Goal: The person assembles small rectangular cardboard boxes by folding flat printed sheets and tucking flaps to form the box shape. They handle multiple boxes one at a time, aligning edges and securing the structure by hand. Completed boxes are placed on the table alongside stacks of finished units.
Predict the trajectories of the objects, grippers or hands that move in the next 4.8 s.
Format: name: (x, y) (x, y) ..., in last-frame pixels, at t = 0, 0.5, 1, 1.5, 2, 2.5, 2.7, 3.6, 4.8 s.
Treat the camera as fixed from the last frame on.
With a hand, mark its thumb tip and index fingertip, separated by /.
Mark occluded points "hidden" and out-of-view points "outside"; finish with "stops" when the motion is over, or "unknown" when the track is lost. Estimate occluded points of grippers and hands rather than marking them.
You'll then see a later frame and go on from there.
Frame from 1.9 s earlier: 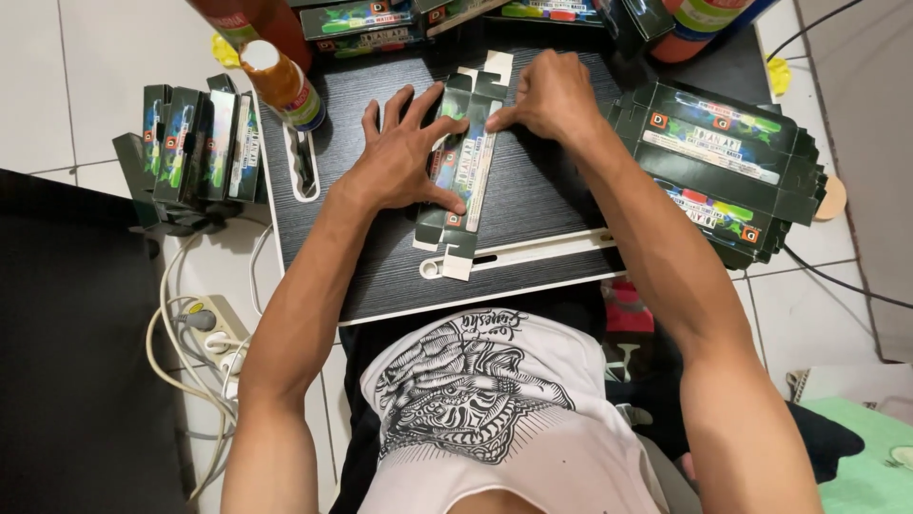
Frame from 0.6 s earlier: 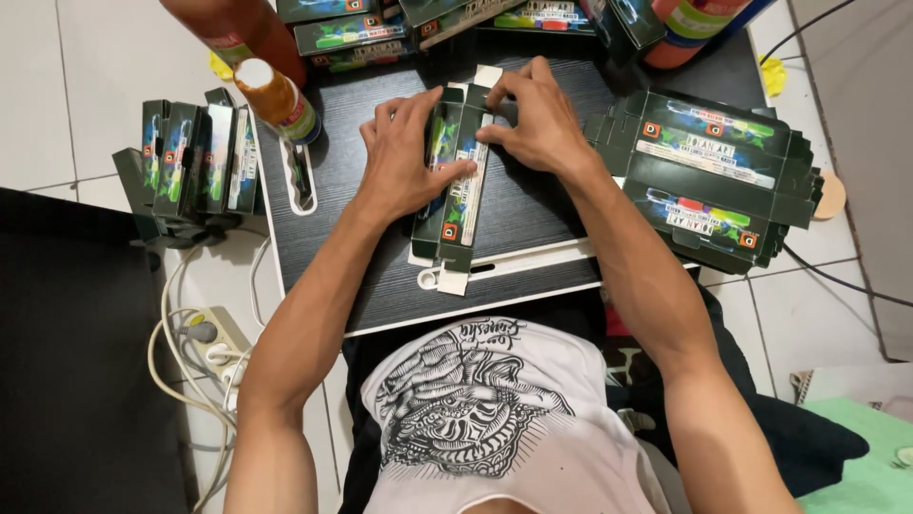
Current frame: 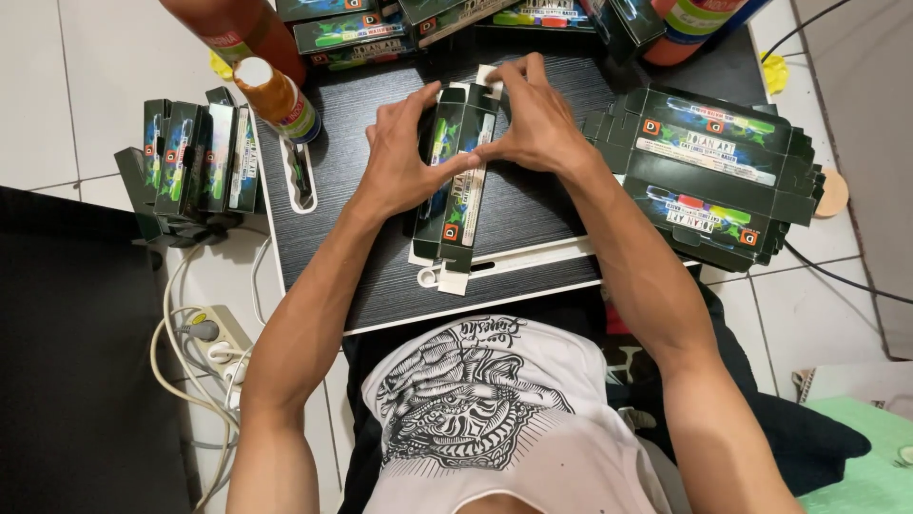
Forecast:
dark green printed cardboard box blank with white inside: (455, 177) (455, 186) (440, 168) (438, 163) (445, 177) stops
left hand: (477, 162)/(439, 87) (477, 153)/(426, 81) (447, 139)/(434, 96) (438, 128)/(426, 90) (472, 184)/(457, 118) (471, 218)/(466, 134) (467, 225)/(464, 132) (465, 238)/(464, 132) (482, 211)/(459, 125)
right hand: (470, 160)/(491, 80) (467, 159)/(481, 84) (505, 62)/(515, 46) (465, 125)/(459, 104) (463, 143)/(482, 111) (473, 117)/(513, 107) (475, 112)/(516, 109) (468, 254)/(508, 225) (474, 113)/(521, 111)

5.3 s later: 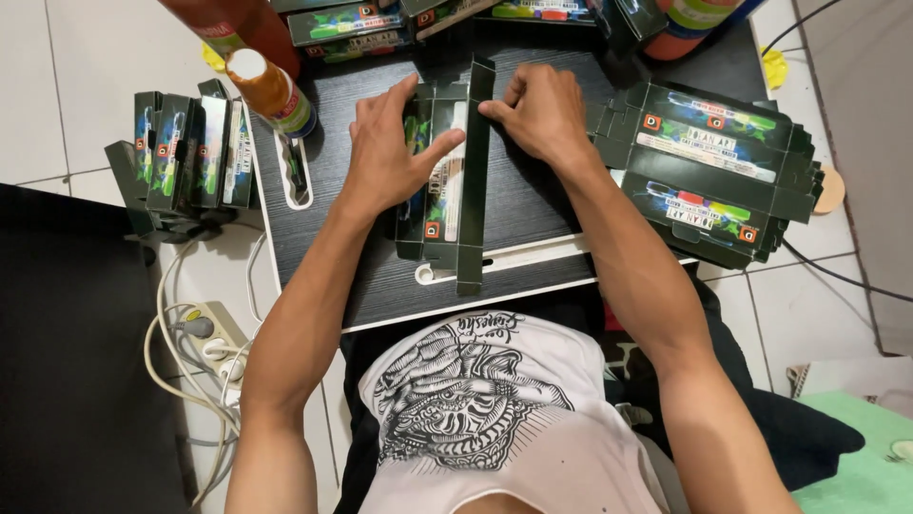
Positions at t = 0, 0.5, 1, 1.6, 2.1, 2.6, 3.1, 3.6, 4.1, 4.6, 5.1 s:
dark green printed cardboard box blank with white inside: (444, 174) (470, 175) (494, 160) (467, 158) (475, 178) (475, 182) (475, 182) (475, 180) (476, 181) (475, 182) (483, 188)
left hand: (459, 137)/(416, 80) (462, 133)/(447, 68) (398, 133)/(445, 105) (437, 136)/(432, 103) (416, 125)/(406, 78) (411, 118)/(409, 114) (430, 145)/(418, 126) (421, 144)/(405, 137) (420, 145)/(403, 141) (427, 141)/(408, 107) (422, 109)/(407, 106)
right hand: (478, 105)/(509, 112) (478, 63)/(472, 104) (499, 99)/(498, 83) (499, 93)/(501, 51) (502, 109)/(500, 78) (482, 127)/(474, 99) (465, 149)/(424, 120) (461, 146)/(429, 114) (466, 142)/(417, 114) (463, 137)/(446, 115) (457, 149)/(460, 81)

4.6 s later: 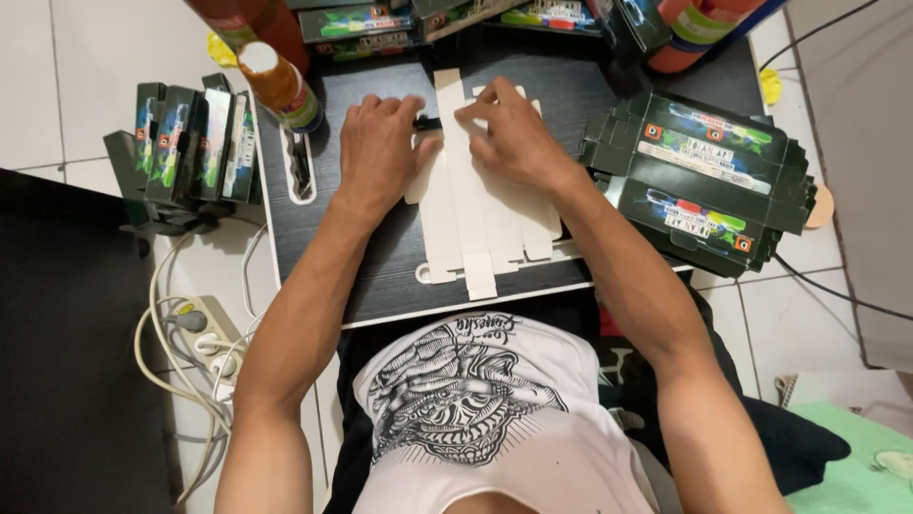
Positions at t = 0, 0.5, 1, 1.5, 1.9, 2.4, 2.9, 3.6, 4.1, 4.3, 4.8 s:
left hand: (437, 141)/(420, 107) (434, 109)/(420, 105) (443, 120)/(440, 122) (447, 140)/(436, 120) (449, 141)/(437, 121) (450, 140)/(437, 122) (470, 153)/(437, 124) (425, 122)/(415, 77) (465, 139)/(458, 85) (462, 136)/(461, 82) (464, 144)/(459, 115)
right hand: (473, 138)/(457, 116) (467, 150)/(472, 83) (480, 136)/(459, 125) (480, 158)/(452, 125) (481, 146)/(463, 124) (483, 152)/(454, 122) (488, 134)/(487, 110) (477, 168)/(478, 109) (472, 166)/(480, 116) (469, 165)/(477, 83) (465, 166)/(458, 117)

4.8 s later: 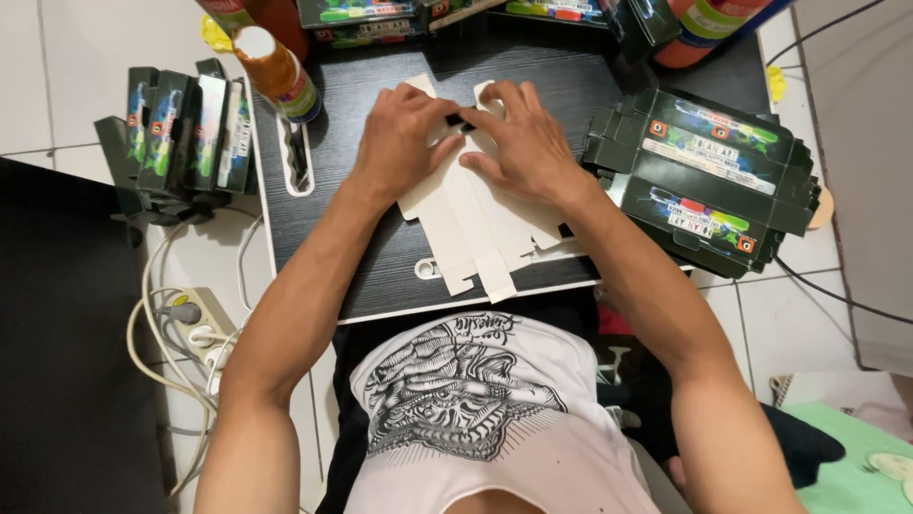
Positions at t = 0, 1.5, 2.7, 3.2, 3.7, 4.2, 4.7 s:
dark green printed cardboard box blank with white inside: (478, 186) (474, 191) (470, 193) (472, 193) (469, 195) (461, 192) (515, 94)
left hand: (463, 138)/(459, 108) (441, 108)/(441, 73) (468, 128)/(465, 117) (466, 128)/(466, 119) (476, 130)/(466, 114) (463, 91)/(455, 67) (424, 126)/(417, 90)
right hand: (464, 160)/(458, 110) (478, 141)/(498, 59) (477, 147)/(484, 108) (478, 146)/(476, 107) (482, 140)/(490, 102) (492, 103)/(502, 108) (645, 32)/(632, 65)

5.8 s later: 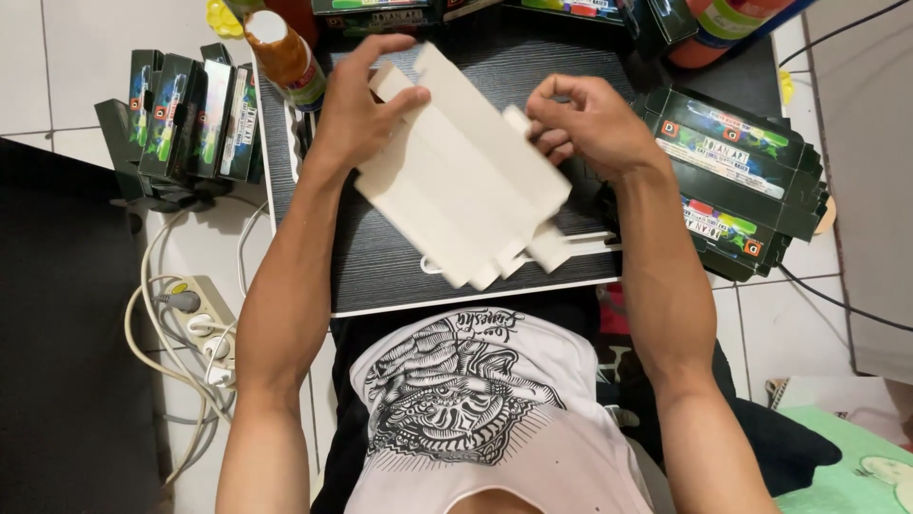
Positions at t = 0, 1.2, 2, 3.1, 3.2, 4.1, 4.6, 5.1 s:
dark green printed cardboard box blank with white inside: (459, 168) (454, 190) (454, 189) (455, 189) (454, 188) (450, 188) (453, 188) (469, 188)
left hand: (426, 91)/(412, 44) (462, 120)/(463, 84) (470, 135)/(458, 110) (477, 139)/(462, 124) (477, 139)/(460, 122) (466, 136)/(442, 58) (474, 130)/(453, 49) (475, 117)/(475, 113)
right hand: (523, 103)/(537, 117) (485, 138)/(491, 66) (487, 134)/(491, 104) (482, 143)/(474, 111) (482, 142)/(475, 112) (500, 102)/(506, 106) (486, 130)/(499, 117) (490, 139)/(490, 106)

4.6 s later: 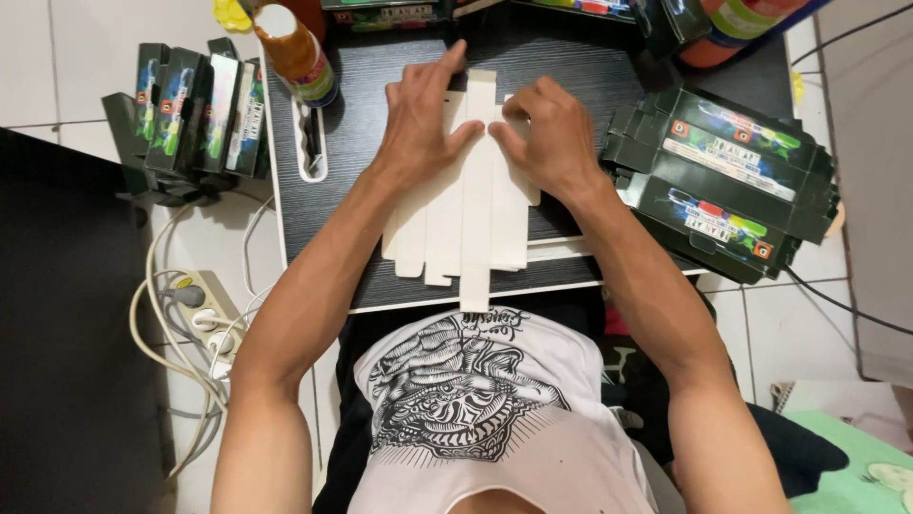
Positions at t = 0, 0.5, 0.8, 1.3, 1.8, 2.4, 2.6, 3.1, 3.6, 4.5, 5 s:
dark green printed cardboard box blank with white inside: (459, 186) (476, 186) (479, 186) (481, 186) (478, 185) (476, 185) (477, 184) (501, 196) (490, 196) stops
left hand: (482, 128)/(461, 45) (483, 114)/(483, 110) (483, 162)/(478, 139) (483, 159)/(468, 131) (485, 163)/(470, 134) (463, 132)/(460, 79) (460, 129)/(459, 78) (469, 136)/(473, 86) (481, 134)/(476, 124) (483, 159)/(448, 149) (472, 155)/(449, 146)
right hand: (493, 127)/(507, 115) (497, 137)/(498, 104) (511, 130)/(491, 105) (506, 134)/(487, 109) (504, 141)/(483, 114) (503, 154)/(489, 109) (493, 152)/(485, 112) (509, 97)/(526, 100) (509, 120)/(501, 116) (482, 148)/(482, 123) (481, 153)/(480, 123)

